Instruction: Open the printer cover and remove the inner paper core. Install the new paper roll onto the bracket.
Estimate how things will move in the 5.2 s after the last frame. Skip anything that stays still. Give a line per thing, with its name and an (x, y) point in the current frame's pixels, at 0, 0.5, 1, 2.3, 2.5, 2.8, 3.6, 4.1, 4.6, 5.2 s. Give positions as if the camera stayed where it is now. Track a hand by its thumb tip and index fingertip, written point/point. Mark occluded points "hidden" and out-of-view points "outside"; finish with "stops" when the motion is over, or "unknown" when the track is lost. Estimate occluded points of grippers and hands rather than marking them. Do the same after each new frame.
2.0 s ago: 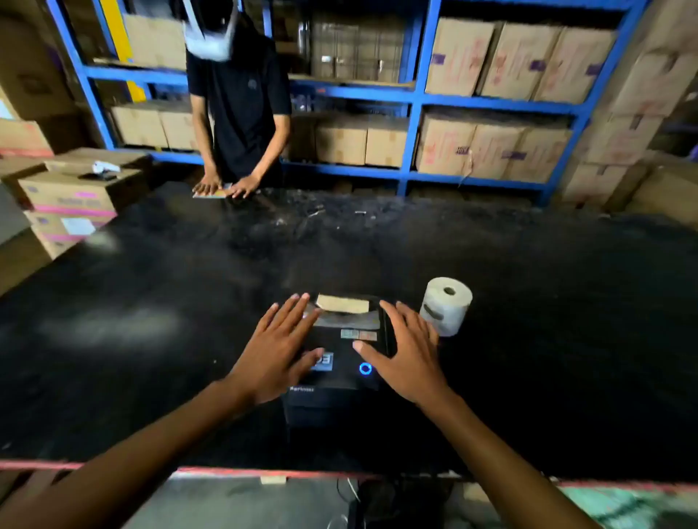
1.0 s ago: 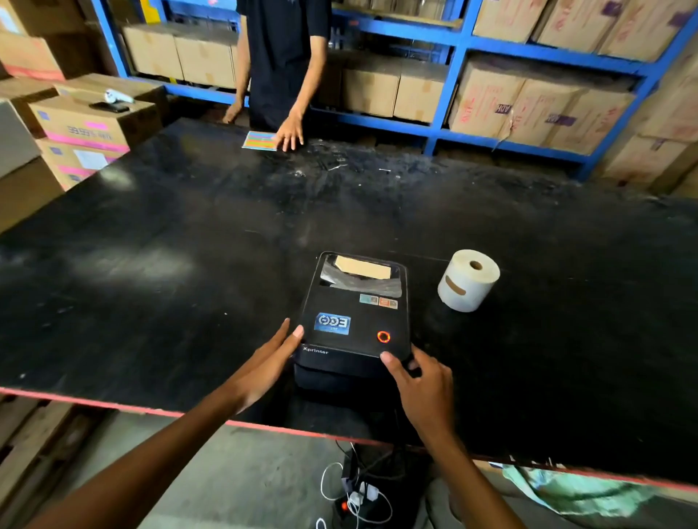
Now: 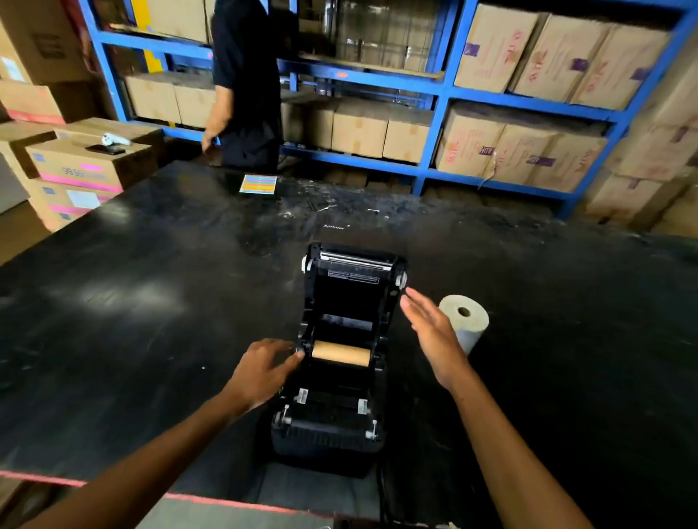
brown cardboard core: (341, 353) (354, 333) (488, 374) (494, 398) (472, 383) (467, 395) (470, 403) stops
white paper roll: (465, 323) (465, 323) (465, 323) (465, 323) (465, 323) (465, 323) (460, 321) (506, 347) (542, 350) (516, 372)
black roll spindle bracket: (373, 357) (386, 338) (518, 380) (515, 395) (505, 392) (476, 423) (476, 430) stops
black spindle end disc: hidden (321, 331) (451, 363) (456, 370) (456, 370) (456, 370) (456, 370) hidden hidden hidden
tan tape strip: (445, 334) (445, 334) (445, 334) (445, 334) (445, 334) (445, 334) (483, 335) (513, 335) (573, 359) (549, 455)
left hand: (305, 353)/(297, 356) (330, 341)/(320, 316) (460, 376)/(456, 355) (486, 402)/(480, 397) (459, 387)/(458, 379) (467, 399)/(444, 394) (441, 321)/(445, 335) (501, 323)/(507, 346) (559, 346)/(503, 329) (509, 358)/(516, 372)
right hand: (400, 304)/(402, 291) (368, 353)/(381, 328) (512, 384)/(515, 369) (516, 395)/(513, 382) (537, 391)/(534, 383) (502, 409)/(499, 401) (452, 331)/(458, 313) (527, 342)/(515, 347) (566, 350)/(568, 348) (541, 459)/(540, 447)

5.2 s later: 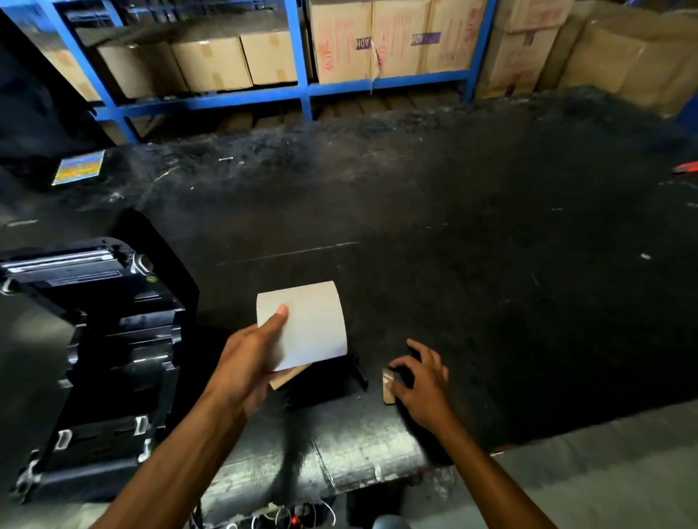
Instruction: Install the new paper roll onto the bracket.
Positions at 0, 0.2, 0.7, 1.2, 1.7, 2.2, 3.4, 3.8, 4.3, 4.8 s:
white paper roll: (302, 325) (302, 327) (262, 338) (256, 322) (258, 314) (282, 306) (333, 283) (328, 294) (291, 297) (229, 311)
black roll spindle bracket: (329, 378) (329, 378) (320, 376) (339, 291) (333, 284) (330, 291) (292, 285) (287, 299) hidden hidden
black spindle end disc: hidden hidden hidden hidden hidden hidden (262, 343) (264, 319) (234, 299) (148, 323)
left hand: (289, 312)/(304, 324) (289, 313)/(304, 323) (237, 322)/(246, 324) (218, 312)/(230, 310) (229, 301)/(240, 304) (258, 288)/(257, 291) (278, 349)/(268, 333) (272, 336)/(265, 334) (248, 324)/(238, 281) (165, 339)/(196, 309)
right hand: (390, 388)/(389, 375) (393, 364)/(399, 354) (342, 354)/(350, 352) (374, 285)/(380, 275) (359, 280)/(365, 261) (320, 277)/(321, 253) (354, 254)/(344, 255) (342, 265)/(336, 264) (305, 268)/(296, 274) (248, 284)/(250, 266)

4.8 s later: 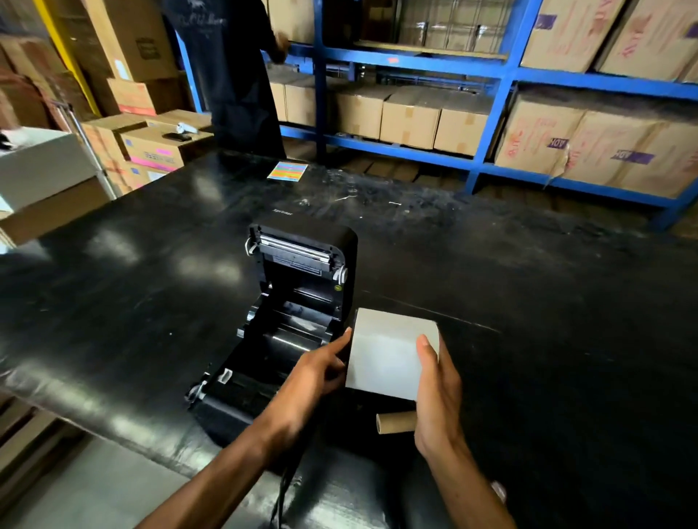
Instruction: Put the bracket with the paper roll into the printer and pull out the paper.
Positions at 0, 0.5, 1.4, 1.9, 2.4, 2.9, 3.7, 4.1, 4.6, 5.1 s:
white paper roll: (393, 354) (284, 333) (283, 333) (284, 341) stops
left hand: (344, 355)/(367, 339) (244, 316)/(253, 344) (242, 325)/(259, 323) (239, 337)/(254, 336) (250, 332)/(235, 350) (246, 346)/(242, 346) (240, 354)/(239, 348) (238, 352)/(231, 352) (234, 359)/(233, 367) (235, 360)/(232, 369)
right hand: (419, 340)/(420, 323) (286, 314)/(327, 300) (279, 329)/(308, 306) (277, 344)/(308, 319) (277, 354)/(310, 333) (271, 367)/(299, 356) (281, 371)/(280, 387) (280, 376)/(278, 386) (280, 377)/(275, 392) (278, 381)/(274, 391)

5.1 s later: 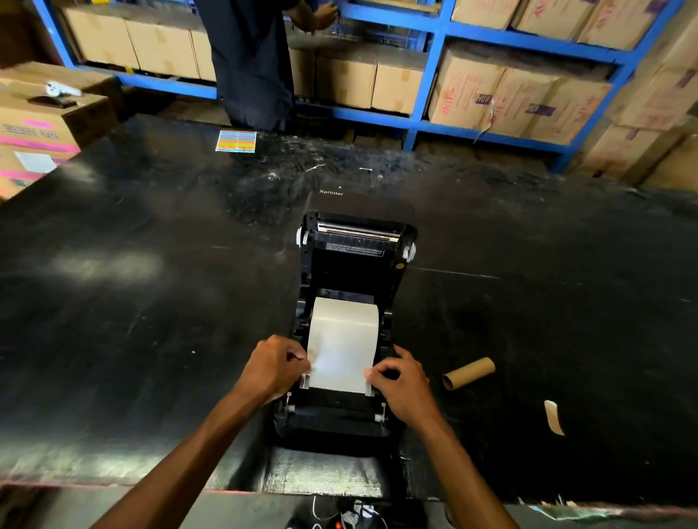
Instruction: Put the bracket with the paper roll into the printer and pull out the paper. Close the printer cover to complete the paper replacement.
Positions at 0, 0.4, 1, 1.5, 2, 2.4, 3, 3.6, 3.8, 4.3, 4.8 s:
black label printer with hinged cover: (346, 319) (346, 319) (346, 319) (346, 319) (346, 319) (346, 319) (346, 319) (343, 312) (344, 313) (343, 347) (339, 358)
left hand: (309, 360)/(311, 371) (306, 363)/(304, 377) (308, 365)/(306, 373) (305, 365)/(306, 369) (303, 439)/(311, 433) (302, 475)/(309, 472) (303, 505)/(303, 497) (271, 374)/(283, 407) (268, 362)/(279, 406) (253, 342)/(277, 408) (285, 375)/(282, 407)
right hand: (363, 369)/(369, 380) (360, 373)/(362, 380) (364, 369)/(367, 381) (351, 449)/(357, 420) (359, 436)/(359, 437) (359, 474)/(358, 474) (352, 514)/(357, 516) (377, 213)/(385, 193) (386, 219)/(384, 214) (372, 380)/(414, 297) (384, 382)/(408, 342)

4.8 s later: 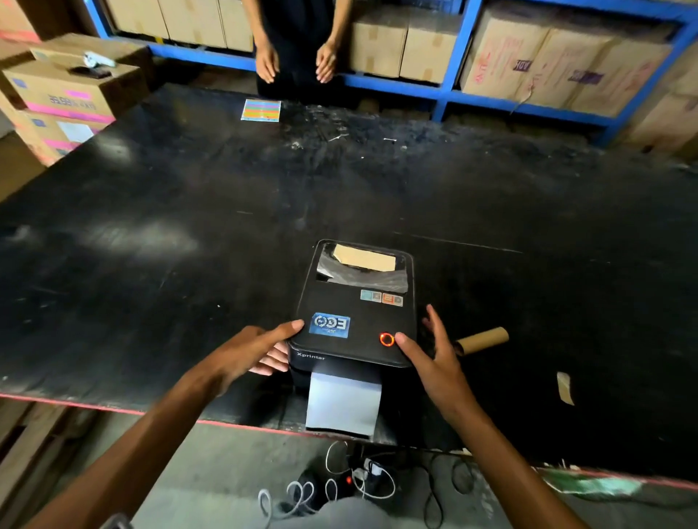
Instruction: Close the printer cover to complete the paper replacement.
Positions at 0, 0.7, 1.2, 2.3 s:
right hand: (394, 338)/(421, 303) (399, 342)/(392, 331) (401, 341)/(396, 337) (413, 340)/(402, 333)

